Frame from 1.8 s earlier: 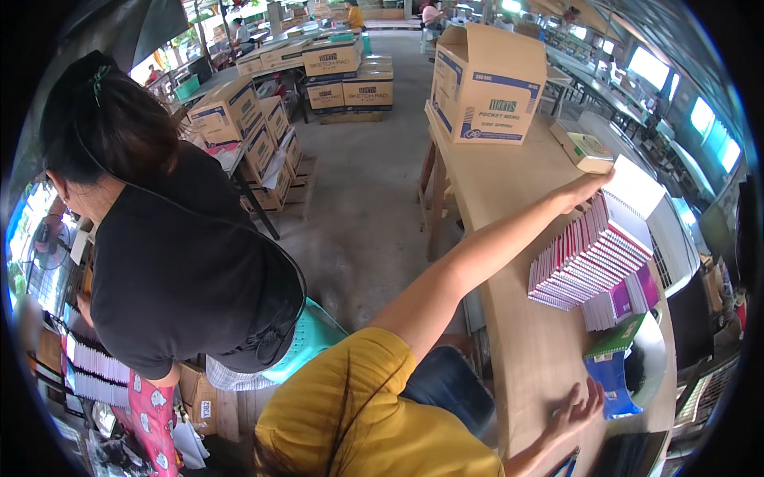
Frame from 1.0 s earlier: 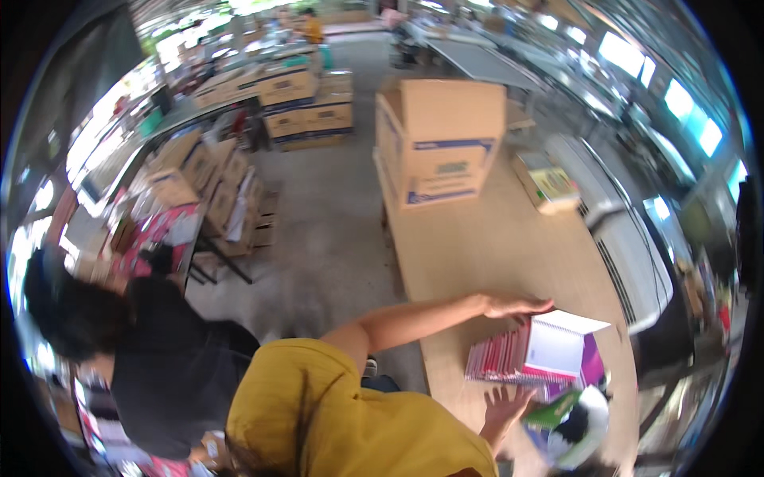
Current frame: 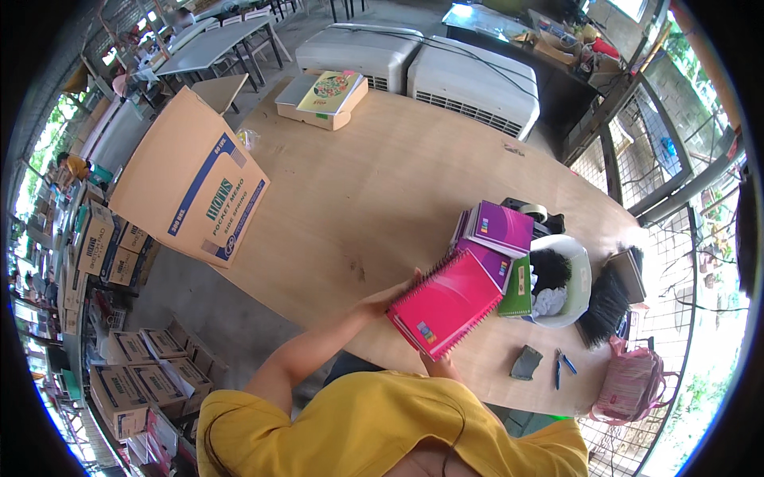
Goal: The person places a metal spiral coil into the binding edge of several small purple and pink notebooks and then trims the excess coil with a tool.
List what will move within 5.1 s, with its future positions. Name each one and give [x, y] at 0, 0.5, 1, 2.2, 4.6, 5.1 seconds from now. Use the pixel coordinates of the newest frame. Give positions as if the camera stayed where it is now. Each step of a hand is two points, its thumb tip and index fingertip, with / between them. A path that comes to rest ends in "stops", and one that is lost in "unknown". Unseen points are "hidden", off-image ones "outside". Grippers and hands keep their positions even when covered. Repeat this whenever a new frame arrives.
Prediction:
stack of pink spiral notebooks: [445, 305] [418, 259] [401, 138] [365, 77] [382, 108] [382, 108]
left hand: [416, 270]/[437, 281] [382, 231]/[405, 247] [373, 129]/[397, 146] [361, 38]/[374, 49] [464, 349]/[425, 326] unknown
right hand: [465, 310]/[439, 294] [433, 254]/[403, 243] [426, 149]/[399, 147] [413, 44]/[397, 56] outside outside

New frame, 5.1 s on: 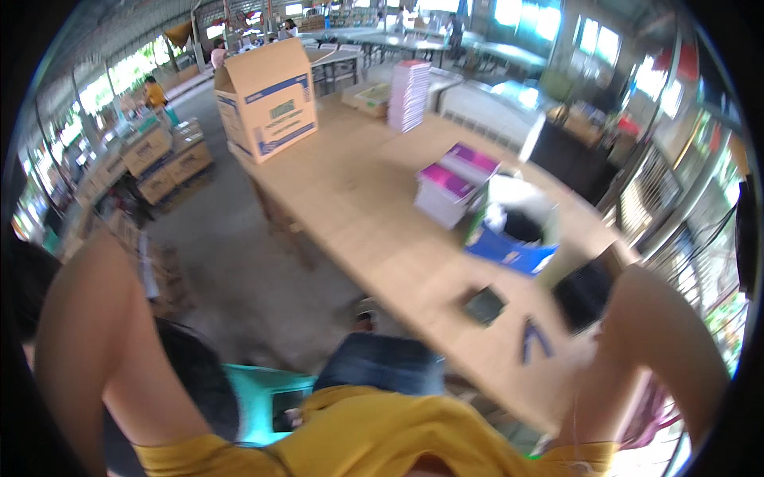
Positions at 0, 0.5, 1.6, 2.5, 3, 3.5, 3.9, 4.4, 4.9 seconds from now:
stack of unbound purple notebooks: [444, 194] [444, 194] [450, 194] [488, 224] stops
small purple notebook: [445, 180] [445, 180] [454, 183] [487, 217] [486, 214] [491, 212] [503, 190] [483, 293] [480, 296]
dark green rubber pad: [483, 305] [483, 305] [483, 305] [519, 304] [551, 354] [550, 348] [549, 348] [560, 346] [560, 346]
blue-handled cutting pliers: [532, 339] [532, 339] [532, 339] [532, 339] [575, 379] [569, 375] stops
right hand: [557, 403]/[627, 375] [624, 351]/[688, 293] [477, 201]/[487, 206] [494, 311]/[514, 299] [533, 356]/[555, 348] [529, 348]/[549, 337] [525, 348]/[544, 336] [498, 298]/[497, 294] [528, 308]/[533, 306]

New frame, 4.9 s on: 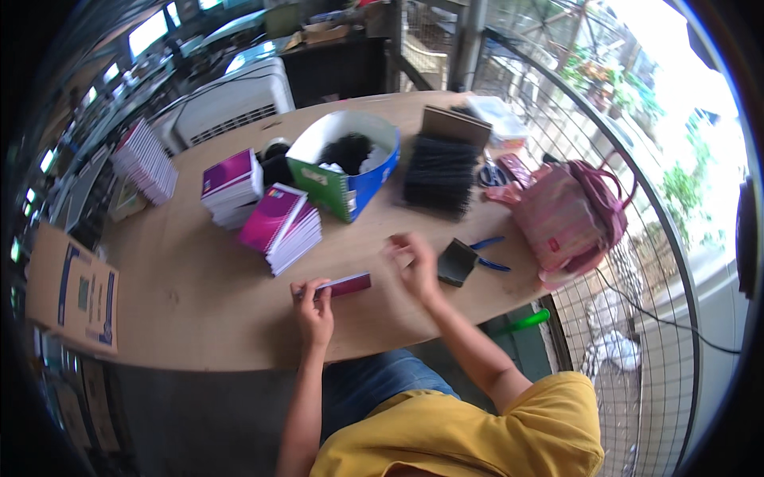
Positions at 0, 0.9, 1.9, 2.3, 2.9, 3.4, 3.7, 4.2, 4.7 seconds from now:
small purple notebook: [343, 286] [348, 286] [348, 301] [348, 300] [344, 301] [345, 301] [348, 304] [357, 302] [362, 305]
dark green rubber pad: [456, 262] [456, 262] [456, 262] [456, 262] [456, 262] [456, 262] [444, 248] [409, 257] [387, 287]
black metal spiral coil: hidden [385, 267] [394, 286] [387, 287] [377, 287] [372, 294] [410, 289] [413, 293] [409, 301]
left hand: [328, 289]/[325, 283] [351, 283]/[332, 280] [352, 296]/[331, 294] [351, 296]/[330, 293] [350, 296]/[330, 293] [351, 297]/[332, 295] [357, 302]/[327, 295] [369, 299]/[336, 289] [376, 301]/[339, 288]
right hand: [389, 252]/[391, 245] [385, 269]/[380, 266] [389, 288]/[386, 281] [390, 289]/[385, 283] [377, 289]/[373, 281] [372, 300]/[367, 290] [445, 267]/[442, 239] [413, 268]/[403, 252] [384, 275]/[383, 281]

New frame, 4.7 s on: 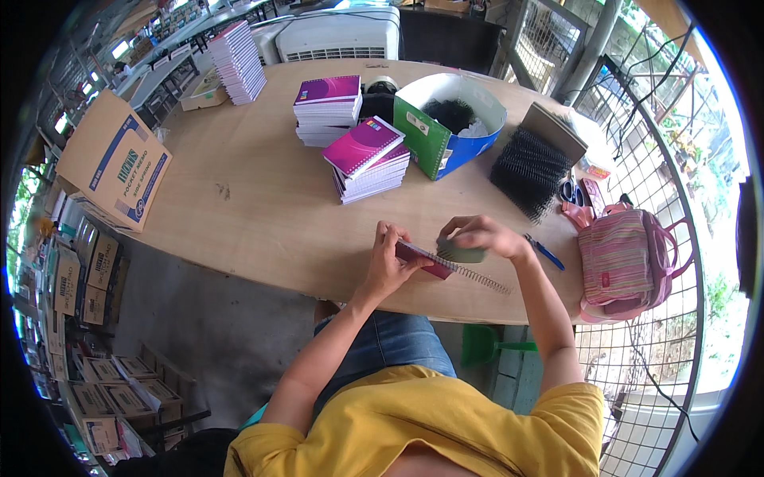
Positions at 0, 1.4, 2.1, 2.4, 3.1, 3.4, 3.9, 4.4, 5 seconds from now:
small purple notebook: [423, 260] [424, 260] [419, 269] [414, 273] [269, 239] stops
dark green rubber pad: [461, 249] [428, 237] [428, 237] [428, 237] [428, 237] [429, 229] [481, 224] stops
blue-handled cutting pliers: [543, 250] [543, 250] [433, 230] [421, 227] [534, 261] stops
black metal spiral coil: [470, 273] [440, 253] [435, 254] [431, 258] [258, 222] [254, 228] stops
left hand: [435, 262]/[405, 235] [398, 245]/[393, 227] [398, 245]/[388, 207] [394, 246]/[380, 206] [254, 258]/[237, 245] [373, 137]/[383, 117] [385, 139]/[401, 120] [384, 137]/[397, 121] [378, 138]/[397, 126]
right hand: [457, 239]/[450, 245] [467, 221]/[467, 198] [451, 238]/[439, 209] [437, 231]/[423, 215] [532, 265]/[547, 252] [439, 259]/[444, 224] [473, 255]/[480, 227] stops

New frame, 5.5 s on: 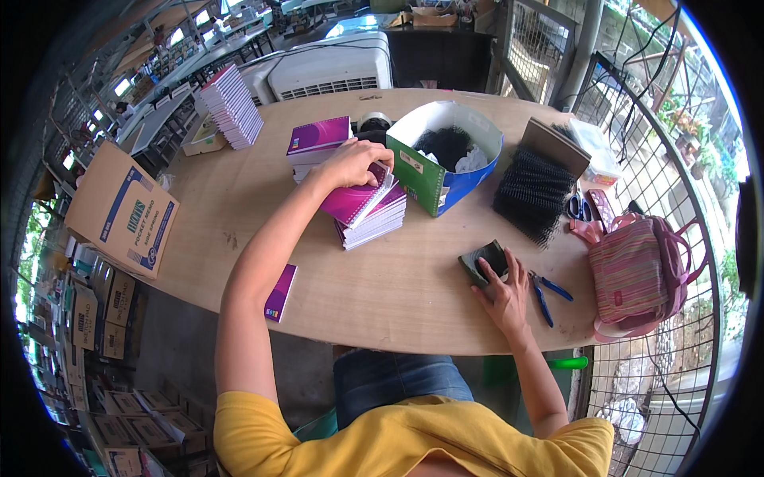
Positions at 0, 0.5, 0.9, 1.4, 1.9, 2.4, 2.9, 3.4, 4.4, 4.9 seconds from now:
small purple notebook: [357, 196] [404, 260] [417, 289] [422, 288] [417, 292] [420, 296] [418, 297] [415, 296] [412, 303] [420, 303]
dark green rubber pad: [483, 264] [483, 264] [483, 264] [483, 264] [483, 264] [483, 264] [483, 264] [483, 264] [483, 264] [466, 291]
black metal spiral coil: hidden hidden hidden hidden hidden [467, 284] [467, 286] [464, 290] [448, 302] [471, 312]
left hand: [375, 182]/[388, 167] [382, 246]/[376, 228] [408, 288]/[406, 272] [415, 287]/[410, 279] [423, 286]/[406, 278] [425, 291]/[404, 282] [424, 291]/[405, 281] [423, 290]/[404, 282] [426, 299]/[404, 290] [435, 302]/[403, 284]
right hand: [478, 290]/[483, 261] [440, 294]/[473, 245] [440, 280]/[438, 277] [527, 223]/[529, 215] [534, 213]/[528, 197] [470, 284]/[461, 274] [464, 286]/[462, 279] [463, 294]/[461, 285] [449, 303]/[449, 288] [476, 281]/[467, 278]

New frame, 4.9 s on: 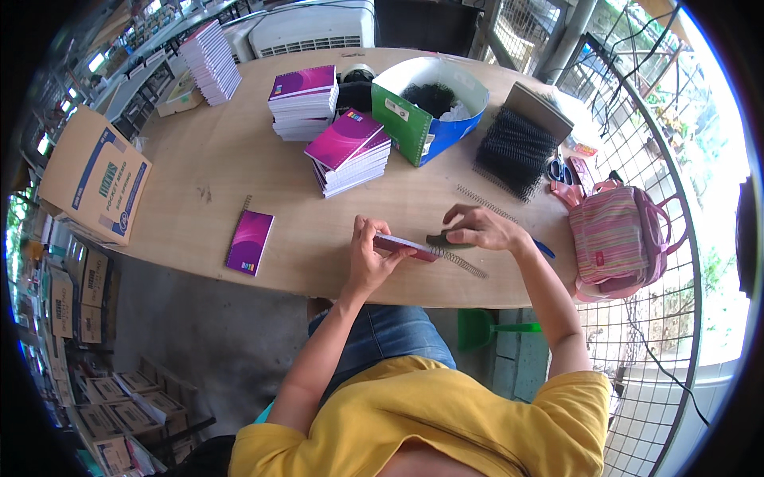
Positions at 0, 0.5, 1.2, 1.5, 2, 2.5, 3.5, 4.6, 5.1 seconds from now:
small purple notebook: [405, 248] [409, 250] [412, 265] [421, 244] [423, 245] [424, 243] [412, 251] [283, 251] [261, 244]
dark green rubber pad: [450, 240] [457, 233] [431, 235] [446, 225] [449, 219] [427, 223] [402, 242] stops
blue-handled cutting pliers: [543, 249] [543, 249] [543, 249] [543, 249] [543, 249] [543, 249] [504, 232] [449, 209] [531, 253]
black metal spiral coil: [456, 260] [455, 253] [432, 252] [452, 248] [448, 248] [439, 244] [422, 232] [289, 234] hidden
left hand: [418, 249]/[385, 231] [425, 251]/[393, 228] [392, 237]/[383, 224] [393, 236]/[390, 227] [397, 233]/[393, 227] [400, 231]/[393, 214] [388, 232]/[370, 194] [262, 200]/[269, 199] [276, 212]/[278, 211]
right hand: [460, 229]/[450, 228] [449, 224]/[443, 229] [435, 229]/[431, 227] [448, 215]/[440, 218] [451, 209]/[442, 222] [426, 214]/[424, 217] [509, 244]/[520, 218] [473, 214]/[474, 193] [537, 257]/[540, 234]

